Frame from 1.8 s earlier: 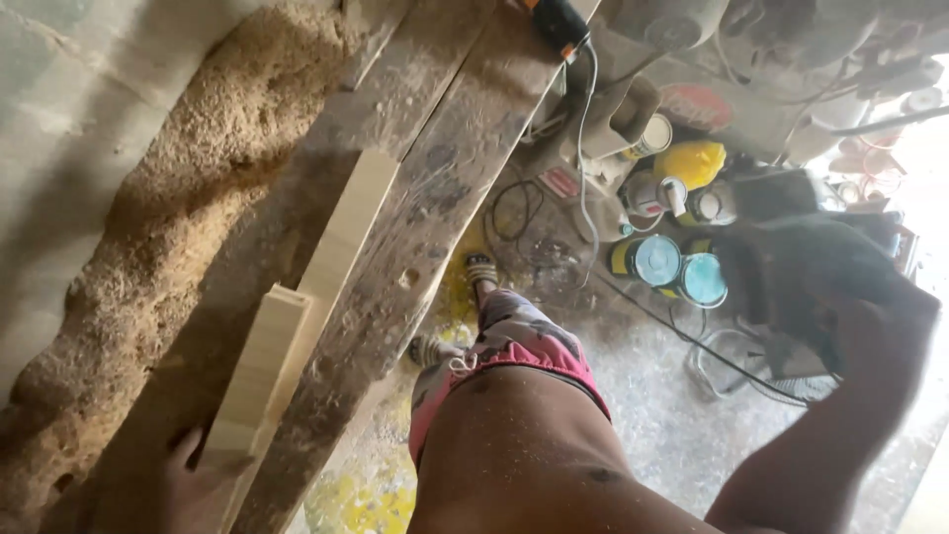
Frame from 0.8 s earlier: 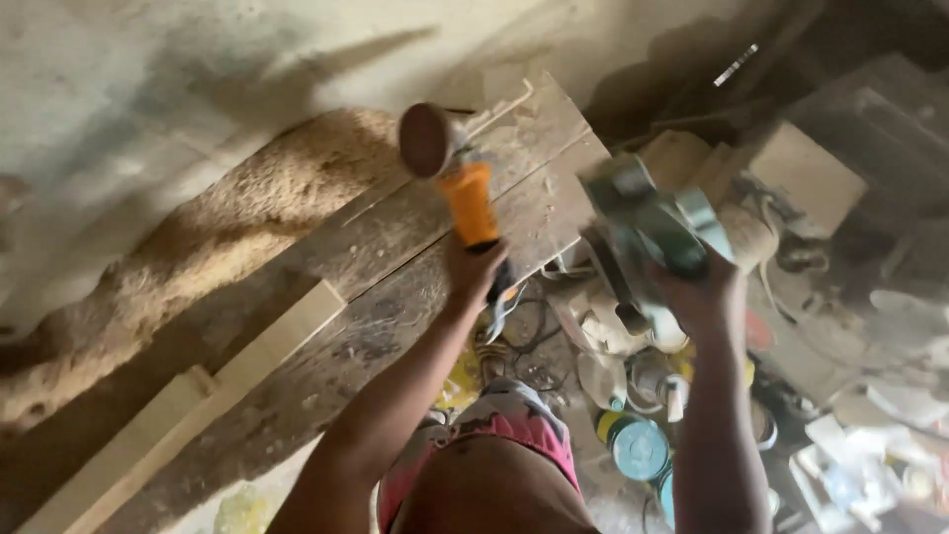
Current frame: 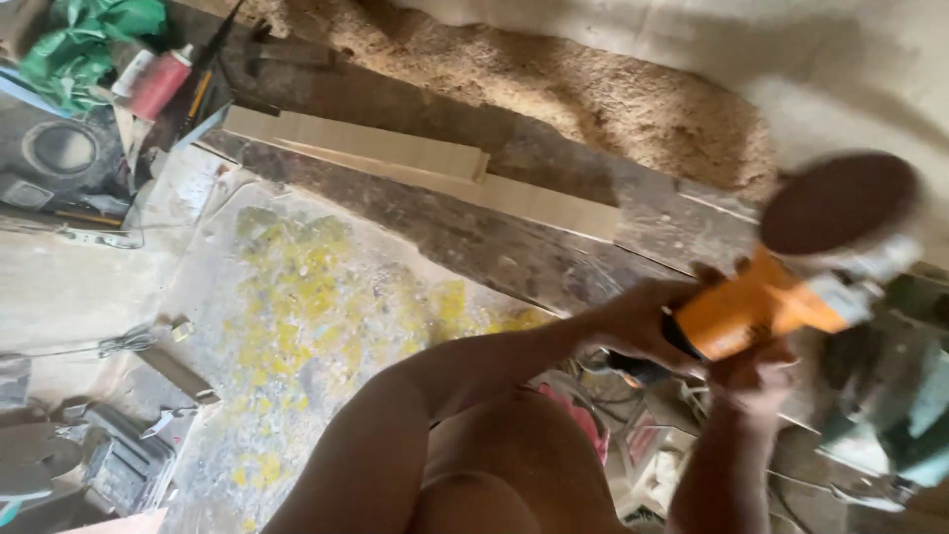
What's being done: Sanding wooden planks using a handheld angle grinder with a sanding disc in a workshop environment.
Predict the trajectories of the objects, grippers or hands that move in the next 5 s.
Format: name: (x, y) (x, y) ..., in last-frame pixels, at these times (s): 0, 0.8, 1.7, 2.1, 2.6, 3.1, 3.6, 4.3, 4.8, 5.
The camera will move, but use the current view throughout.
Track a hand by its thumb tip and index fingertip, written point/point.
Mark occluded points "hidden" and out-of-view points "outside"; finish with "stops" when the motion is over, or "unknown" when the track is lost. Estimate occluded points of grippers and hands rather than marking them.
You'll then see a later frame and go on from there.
orange and black angle grinder: (756, 304) (463, 299) (431, 433) (408, 350) (420, 266) (536, 287) (534, 297) (461, 274) (590, 344) (575, 447)
short pale wooden plank: (380, 147) (380, 147) (413, 178) (496, 253) (510, 258) (499, 256) (493, 251) (504, 256) (497, 255) (491, 253)
left hand: (694, 367)/(714, 302) (386, 328)/(442, 305) (306, 160)/(308, 164) (403, 229)/(398, 218) (414, 231)/(404, 220) (415, 238)/(403, 218) (414, 233)/(399, 215) (414, 230)/(398, 218) (411, 236)/(413, 209) (445, 209)/(460, 197)
right hand: (776, 358)/(767, 303) (481, 302)/(498, 284) (450, 426)/(483, 437) (412, 337)/(467, 362) (408, 283)/(459, 256) (524, 309)/(571, 288) (512, 305)/(571, 284) (446, 299)/(491, 267) (577, 356)/(636, 346) (561, 435)/(635, 468)

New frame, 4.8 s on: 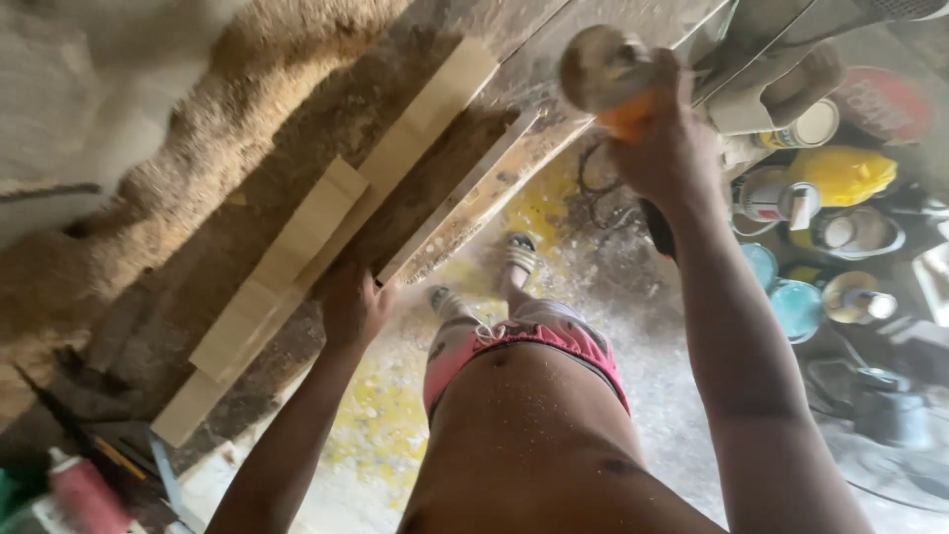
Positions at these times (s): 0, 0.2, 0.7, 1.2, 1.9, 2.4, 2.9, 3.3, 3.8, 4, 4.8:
orange and black angle grinder: (630, 116) (734, 183) (805, 294) (628, 260) (476, 264) (546, 157) (546, 159) (514, 194) (590, 109) (642, 78) (633, 288)
short pale wooden plank: (455, 199) (461, 196) (450, 177) (484, 166) (473, 173) (469, 170) (472, 174) (475, 171) (474, 176) (473, 172) (492, 170)
left hand: (397, 283)/(366, 268) (389, 226)/(382, 203) (430, 127)/(428, 134) (433, 255)/(414, 253) (398, 249)/(392, 259) (391, 251)/(391, 261) (398, 250)/(392, 264) (396, 249)/(391, 261) (394, 256)/(392, 270) (395, 257)/(390, 272) (439, 261)/(418, 218)
right hand: (629, 142)/(653, 65) (705, 199)/(789, 126) (776, 296)/(873, 254) (600, 285)/(663, 207) (488, 290)/(469, 220) (550, 193)/(548, 121) (545, 196)/(545, 107) (520, 223)/(516, 162) (604, 136)/(597, 58) (635, 107)/(679, 26) (603, 291)/(679, 232)

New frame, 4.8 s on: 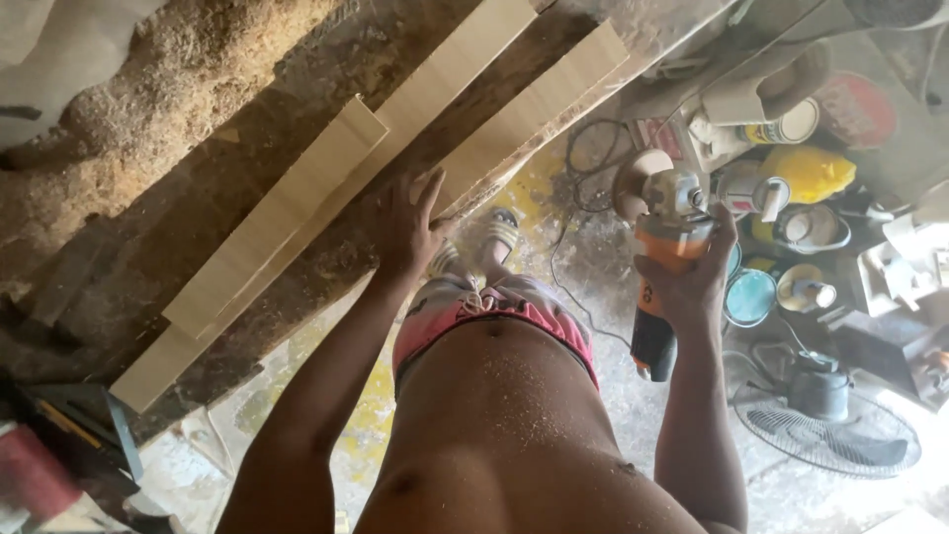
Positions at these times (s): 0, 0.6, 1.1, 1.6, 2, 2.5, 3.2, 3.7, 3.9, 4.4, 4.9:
orange and black angle grinder: (667, 252) (659, 278) (508, 208) (638, 76) (518, 167) (566, 120) (687, 74) (781, 310) (779, 324) (670, 233) (543, 183)
short pale wooden plank: (522, 125) (511, 126) (509, 125) (499, 132) (507, 122) (494, 131) (504, 123) (491, 144) (529, 88) (517, 122) (513, 126)
left hand: (454, 219)/(441, 170) (447, 218)/(426, 194) (432, 211)/(416, 184) (427, 212)/(415, 189) (432, 211)/(409, 178) (424, 213)/(403, 184) (419, 210)/(397, 183) (489, 98)/(544, 142) (502, 77)/(551, 83) (470, 209)/(444, 174) (428, 187)/(415, 178)
right hand: (636, 255)/(721, 197) (620, 281)/(702, 232) (512, 241)/(516, 163) (635, 110)/(661, 22) (530, 194)/(525, 118) (565, 147)/(582, 67) (675, 108)/(723, 28) (751, 310)/(844, 279) (749, 324)/(840, 304) (645, 247)/(723, 199) (545, 213)/(550, 136)

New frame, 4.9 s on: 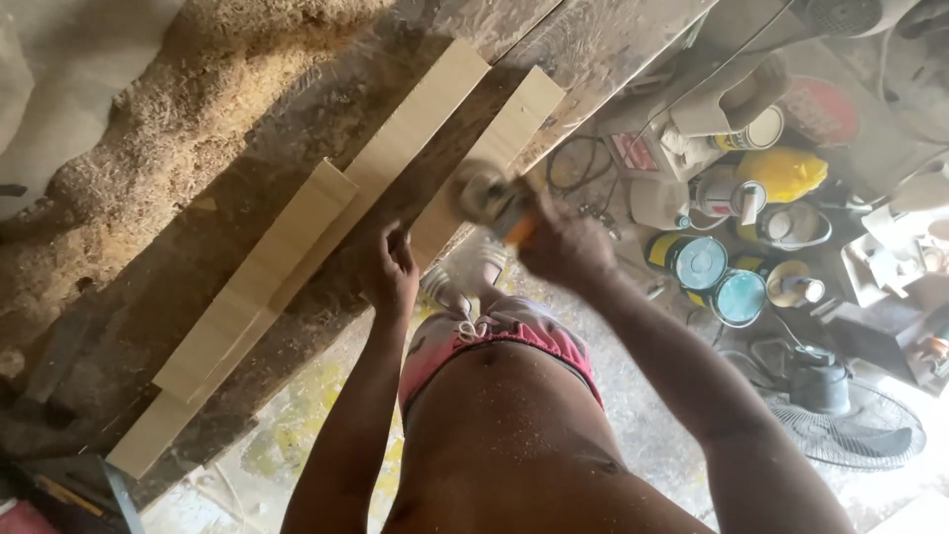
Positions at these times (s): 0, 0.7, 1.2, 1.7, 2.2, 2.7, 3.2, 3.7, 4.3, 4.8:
orange and black angle grinder: (513, 223) (484, 218) (535, 155) (605, 95) (701, 247) (715, 276) (737, 291) (635, 271) (487, 309) (578, 213)
short pale wooden plank: (482, 166) (480, 167) (473, 167) (478, 166) (470, 181) (510, 143) (586, 17) (534, 156) (536, 150) (542, 140)
left hand: (405, 231)/(392, 223) (389, 239)/(379, 226) (388, 245)/(379, 226) (401, 240)/(390, 225) (428, 239)/(428, 234) (441, 220)/(433, 196) (490, 99)/(485, 57) (457, 212)/(468, 186) (423, 241)/(469, 194) (420, 233)/(452, 205)
right hand: (518, 250)/(515, 178) (502, 237)/(483, 171) (549, 175)/(548, 103) (618, 118)/(632, 49) (678, 251)/(747, 192) (686, 279)/(762, 231) (707, 295)/(792, 251) (608, 292)/(660, 231) (496, 322)/(485, 276) (581, 239)/(587, 185)

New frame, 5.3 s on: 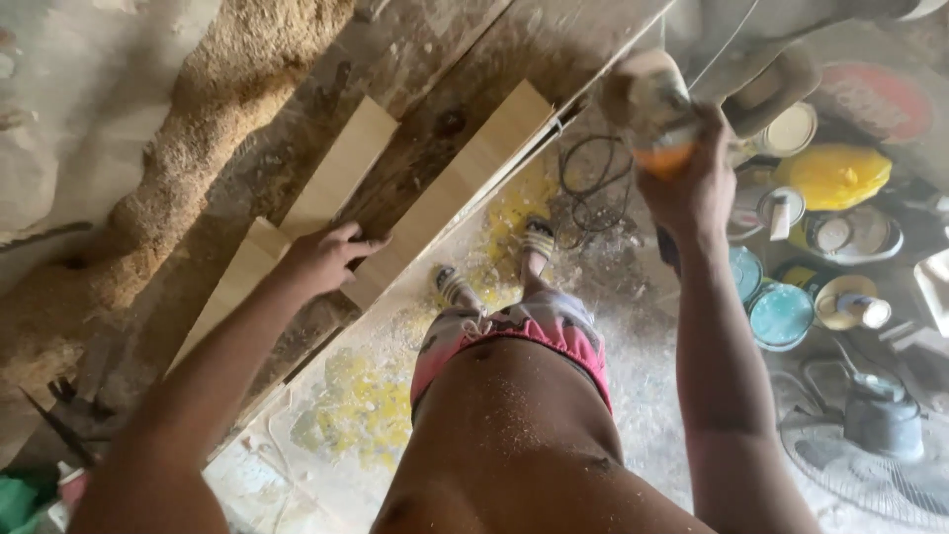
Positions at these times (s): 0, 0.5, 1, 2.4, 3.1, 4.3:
orange and black angle grinder: (661, 148) (706, 268) (661, 308) (490, 386) (379, 315) (490, 191)
short pale wooden plank: (448, 193) (424, 64) (321, 105) stops
short pale wooden plank: (225, 297) (225, 297) (225, 297) (417, 207) (413, 209) (426, 213)
left hand: (356, 274)/(391, 237) (399, 106)/(390, 51) (327, 251)/(264, 226) (332, 312)/(324, 291) (334, 298)/(312, 299) (351, 297)/(332, 308)
right hand: (645, 163)/(691, 112) (677, 285)/(752, 233) (637, 307)/(707, 276) (470, 390)/(506, 355) (392, 342)/(369, 275) (486, 224)/(484, 146)

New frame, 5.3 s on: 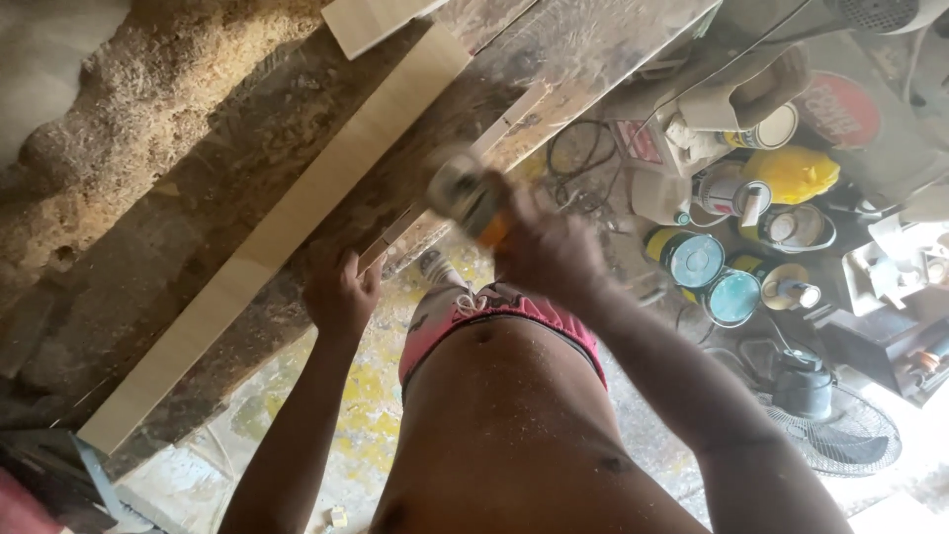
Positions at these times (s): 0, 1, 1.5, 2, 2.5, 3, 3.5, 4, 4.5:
orange and black angle grinder: (489, 223) (438, 262) (600, 150) (766, 292) (752, 342) (539, 313) (463, 277) (480, 260) (582, 183)
short pale wooden plank: (451, 175) (452, 176) (446, 180) (449, 221) (458, 192) (471, 192) (463, 193) (462, 185) (459, 197)
left hand: (377, 256)/(355, 271) (371, 257)/(360, 275) (372, 260)/(353, 278) (485, 181)/(493, 153) (369, 182)/(346, 186) (386, 241)/(371, 243) (370, 254)/(360, 255) (370, 252)/(362, 269) (365, 254)/(361, 265)
right hand: (493, 247)/(495, 178) (463, 293)/(437, 219) (597, 177)/(628, 98) (741, 293)/(828, 242) (721, 349)/(808, 313) (511, 330)/(558, 255) (469, 306)/(465, 234) (473, 286)/(487, 212) (576, 220)/(601, 138)

